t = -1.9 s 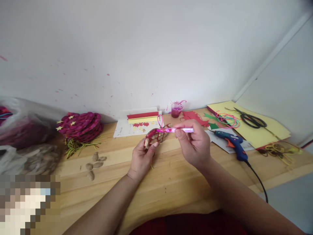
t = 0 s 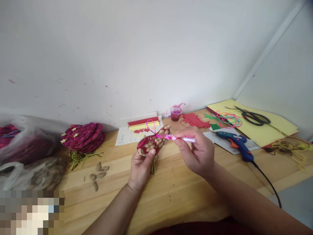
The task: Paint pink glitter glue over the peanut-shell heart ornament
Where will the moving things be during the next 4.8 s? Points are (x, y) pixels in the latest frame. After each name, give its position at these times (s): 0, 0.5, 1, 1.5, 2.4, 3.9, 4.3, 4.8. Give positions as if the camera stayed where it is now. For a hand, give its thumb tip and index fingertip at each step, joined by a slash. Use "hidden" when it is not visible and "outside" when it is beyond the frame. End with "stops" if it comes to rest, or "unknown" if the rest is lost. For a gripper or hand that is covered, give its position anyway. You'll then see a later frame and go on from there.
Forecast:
red heart ornament with peanut shells: (153, 143) (158, 146) stops
left hand: (155, 149)/(155, 143) (157, 151)/(158, 146) (157, 151)/(158, 147) (158, 151)/(158, 146) (156, 151)/(157, 148) (156, 150)/(156, 148) (155, 149)/(156, 148) (155, 149)/(156, 153)
right hand: (177, 140)/(176, 138) (178, 138)/(177, 135) (178, 137)/(177, 134) (178, 137)/(176, 134) (178, 132)/(177, 131) (177, 131)/(177, 130) (177, 133)/(176, 131) (175, 133)/(175, 134)

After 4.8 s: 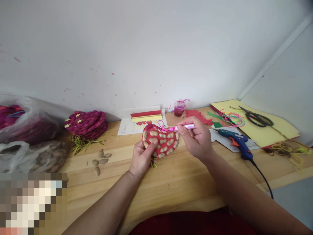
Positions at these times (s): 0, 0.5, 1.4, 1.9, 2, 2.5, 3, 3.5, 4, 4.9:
pink and white paintbrush: (178, 128) (176, 128) (174, 132) (174, 132) (173, 134) (176, 132) (174, 133) (175, 132) (172, 134) (173, 134)
left hand: (158, 140)/(157, 144) (159, 141)/(159, 143) (159, 143)/(158, 146) (161, 144)/(156, 151) (161, 144)/(156, 151) (161, 144)/(156, 151) (160, 144)/(157, 151) (160, 144)/(158, 149) stops
right hand: (180, 126)/(179, 127) (178, 127)/(177, 128) (175, 132)/(174, 132) (174, 133)/(173, 133) (173, 134)/(172, 135) (175, 133)/(173, 133) (174, 134)/(172, 134) (175, 132)/(174, 132) (172, 135)/(171, 136) (172, 135)/(171, 135)

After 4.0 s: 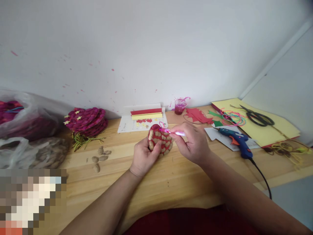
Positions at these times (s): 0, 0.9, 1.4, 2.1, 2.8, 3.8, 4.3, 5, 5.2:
pink and white paintbrush: (173, 132) (173, 132) (172, 133) (178, 128) (174, 132) (174, 131) (175, 128) (180, 124) (179, 126)
left hand: (160, 142)/(157, 147) (161, 143)/(158, 146) (160, 142)/(157, 145) (160, 141)/(158, 142) (161, 138)/(158, 140) (157, 137)/(156, 139) (158, 137)/(156, 139) (158, 139)/(155, 143) (158, 140)/(154, 145)
right hand: (172, 133)/(171, 134) (172, 133)/(171, 133) (172, 133)/(171, 134) (178, 127)/(177, 128) (173, 132)/(172, 133) (175, 129)/(174, 130) (178, 126)/(177, 126) (182, 119)/(182, 122) (182, 120)/(182, 123)

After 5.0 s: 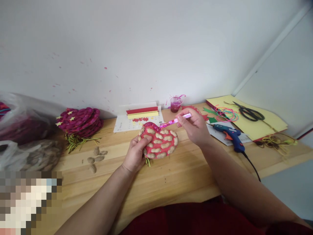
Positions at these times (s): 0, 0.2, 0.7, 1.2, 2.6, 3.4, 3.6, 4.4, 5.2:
pink and white paintbrush: (176, 121) (174, 123) (177, 121) (175, 122) (172, 126) (189, 98) (184, 94) (178, 97) (171, 115)
left hand: (154, 137)/(152, 141) (154, 137)/(151, 143) (154, 138)/(151, 143) (155, 138)/(153, 141) (155, 136)/(153, 139) (156, 134)/(156, 137) stops
right hand: (177, 116)/(177, 119) (178, 117)/(177, 120) (179, 116)/(178, 120) (176, 118)/(177, 121) (173, 125)/(173, 126) (191, 94)/(191, 97) (186, 89)/(186, 91) (177, 95)/(178, 97) (173, 109)/(175, 111)

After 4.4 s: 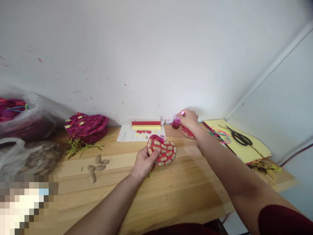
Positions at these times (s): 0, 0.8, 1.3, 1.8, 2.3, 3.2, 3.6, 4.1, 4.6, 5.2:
pink and white paintbrush: (180, 116) (178, 132) (172, 147) (170, 148) (175, 147) (175, 148) (174, 151) (177, 149) (178, 151) (178, 155)
left hand: (162, 148)/(161, 151) (163, 148)/(162, 150) (164, 151)/(156, 159) (164, 152)/(157, 161) (162, 153)/(161, 154) (163, 152)/(160, 157) stops
right hand: (179, 113)/(180, 116) (180, 127)/(181, 129) (172, 147)/(172, 146) (170, 149)/(170, 148) (174, 148)/(175, 146) (175, 149)/(175, 146) (174, 153)/(174, 150) (176, 152)/(177, 149) (176, 154)/(177, 151) (177, 157)/(177, 155)

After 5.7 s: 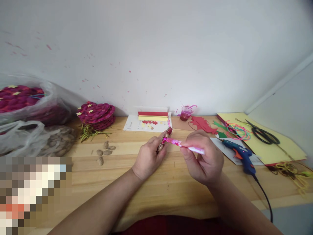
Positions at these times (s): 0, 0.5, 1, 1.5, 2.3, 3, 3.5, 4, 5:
red heart ornament with peanut shells: (165, 140) (164, 140) (164, 140) (168, 140) (168, 145) (167, 146) (166, 144) stops
pink and white paintbrush: (183, 145) (187, 140) (185, 142) (187, 134) (179, 139) (176, 140) (177, 139) (181, 134) (181, 137)
left hand: (166, 145)/(165, 149) (165, 145)/(166, 148) (166, 144)/(168, 143) (169, 146)/(165, 151) (169, 144)/(159, 154) (174, 149)/(168, 147) (172, 145)/(170, 149) (172, 146)/(172, 146) (171, 145)/(171, 145)
right hand: (182, 148)/(182, 146) (186, 142)/(187, 139) (184, 145)/(185, 141) (189, 134)/(189, 132) (178, 141)/(178, 140) (175, 143)/(173, 141) (177, 142)/(177, 139) (184, 133)/(183, 132) (178, 141)/(178, 138)

